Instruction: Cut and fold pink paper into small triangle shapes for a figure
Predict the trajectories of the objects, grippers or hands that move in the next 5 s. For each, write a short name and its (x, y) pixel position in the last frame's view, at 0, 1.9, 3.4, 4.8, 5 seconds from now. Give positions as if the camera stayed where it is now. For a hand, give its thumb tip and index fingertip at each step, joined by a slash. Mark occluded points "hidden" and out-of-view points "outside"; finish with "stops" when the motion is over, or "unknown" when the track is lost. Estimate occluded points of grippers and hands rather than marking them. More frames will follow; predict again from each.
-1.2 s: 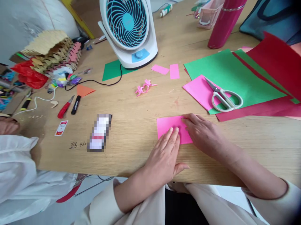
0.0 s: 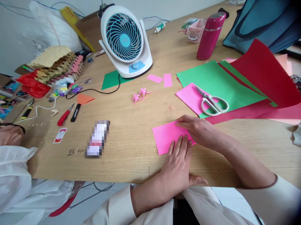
folded pink paper: (173, 136) (170, 124) (174, 143) (175, 134) (170, 119)
right hand: (190, 128)/(176, 128) (182, 128)/(171, 129) (180, 122)/(176, 113) (178, 121)/(177, 116) (184, 109)/(185, 101)

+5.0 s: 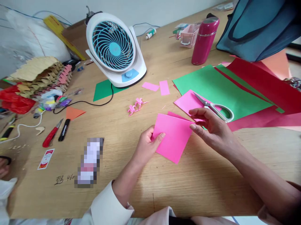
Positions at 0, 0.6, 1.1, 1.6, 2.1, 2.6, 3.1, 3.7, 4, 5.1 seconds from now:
folded pink paper: (173, 136) (175, 136) (175, 142) (176, 146) (167, 135) (169, 160) (162, 152) (163, 117) (163, 120) (160, 126)
left hand: (166, 134)/(165, 132) (166, 133)/(159, 125) (171, 138)/(168, 142) (173, 143)/(171, 146) (165, 134)/(164, 134) (165, 136)/(167, 128) (160, 132)/(158, 137) (141, 112)/(142, 111) (158, 119)/(159, 117) (157, 123)/(154, 120)
right hand: (189, 125)/(189, 115) (178, 135)/(175, 138) (183, 130)/(176, 136) (188, 124)/(187, 135) (177, 136)/(182, 148) (171, 151)/(183, 159) (175, 150)/(185, 161) (183, 129)/(180, 143) (184, 130)/(178, 143) (210, 109)/(212, 108)

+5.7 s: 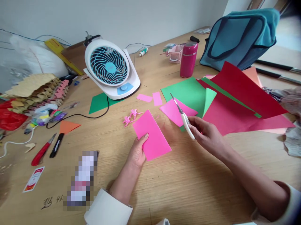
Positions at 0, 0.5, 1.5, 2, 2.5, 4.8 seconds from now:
folded pink paper: (152, 136) (151, 135) (139, 131) (133, 130) (135, 130) (140, 130)
white-handled scissors: (184, 117) (186, 118) (177, 150) (173, 156) (174, 155) hidden
left hand: (149, 134)/(146, 132) (148, 134)/(146, 130) (134, 129)/(134, 127) (128, 128)/(129, 127) (130, 128)/(130, 125) (136, 131)/(135, 124)
right hand: (187, 125)/(184, 125) (186, 123)/(182, 122) (179, 153)/(177, 165) (177, 157)/(177, 176) (176, 159)/(176, 176) unknown

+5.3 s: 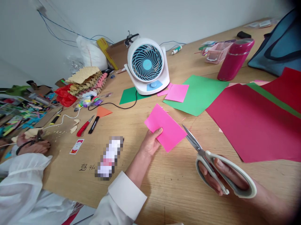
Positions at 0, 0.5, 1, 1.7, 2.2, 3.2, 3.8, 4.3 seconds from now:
folded pink paper: (166, 128) (165, 127) (170, 131) (173, 133) (175, 135) (178, 137) (180, 138) (182, 140)
left hand: (163, 128)/(161, 123) (163, 128)/(160, 119) (168, 132)/(166, 125) (171, 135)/(169, 127) (170, 135)/(171, 128) (177, 138)/(175, 131) (180, 140)/(178, 132) (182, 141)/(180, 133)
right hand: (211, 161)/(203, 177) (209, 163)/(203, 178) (210, 161)/(201, 175) (209, 161)/(200, 178) (207, 160)/(199, 176) (209, 159)/(202, 173) (208, 157)/(199, 170) (210, 154)/(200, 169)

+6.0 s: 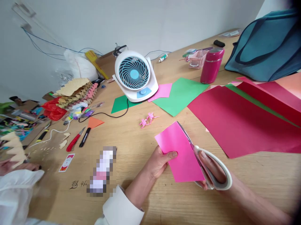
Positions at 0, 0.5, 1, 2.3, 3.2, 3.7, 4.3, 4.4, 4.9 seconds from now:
folded pink paper: (180, 153) (180, 153) (165, 142) (148, 135) (149, 137) (148, 136) (145, 135) (145, 135) (154, 143)
white-handled scissors: (198, 153) (201, 149) (204, 134) (178, 140) (175, 140) (175, 140) (177, 140) (178, 136) (193, 107)
left hand: (179, 154)/(179, 143) (180, 155)/(178, 142) (166, 142)/(160, 134) (146, 136)/(147, 131) (147, 137)/(146, 133) (146, 137)/(145, 133) (142, 135)/(142, 132) (142, 135)/(142, 132) (153, 143)/(153, 137)
right hand: (196, 152)/(200, 181) (201, 148)/(194, 166) (201, 144)/(210, 148) (180, 146)/(182, 146) (174, 113)/(173, 107) (175, 119)/(177, 118) (181, 146)/(181, 142) (184, 141)/(185, 138) (196, 110)/(199, 110)

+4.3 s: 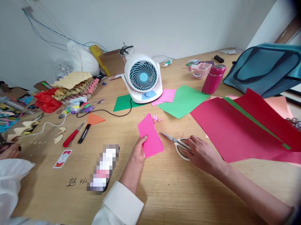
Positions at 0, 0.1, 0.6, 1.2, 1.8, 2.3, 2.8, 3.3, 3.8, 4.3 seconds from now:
folded pink paper: (150, 136) (150, 136) (160, 144) (164, 143) (166, 141) (166, 141) (166, 141) (164, 140) (158, 138) (156, 136)
cut pink paper piece: hidden hidden hidden hidden hidden hidden hidden hidden (177, 142) (183, 135)
white-handled scissors: (180, 143) (182, 140) (195, 114) stops
left hand: (148, 136)/(147, 132) (148, 136)/(147, 133) (160, 144)/(158, 139) (164, 143)/(162, 139) (167, 143)/(161, 137) (164, 141)/(161, 137) (164, 140)/(161, 137) (161, 139)/(159, 137) (152, 135)/(153, 135) (150, 133)/(149, 134)
right hand: (185, 149)/(183, 145) (187, 144)/(188, 142) (198, 117)/(201, 117) (192, 124)/(190, 120) (181, 149)/(183, 157) (184, 148)/(185, 155) (182, 152)/(184, 157) (183, 153)/(182, 153) (191, 147)/(186, 141) (200, 139)/(195, 140)

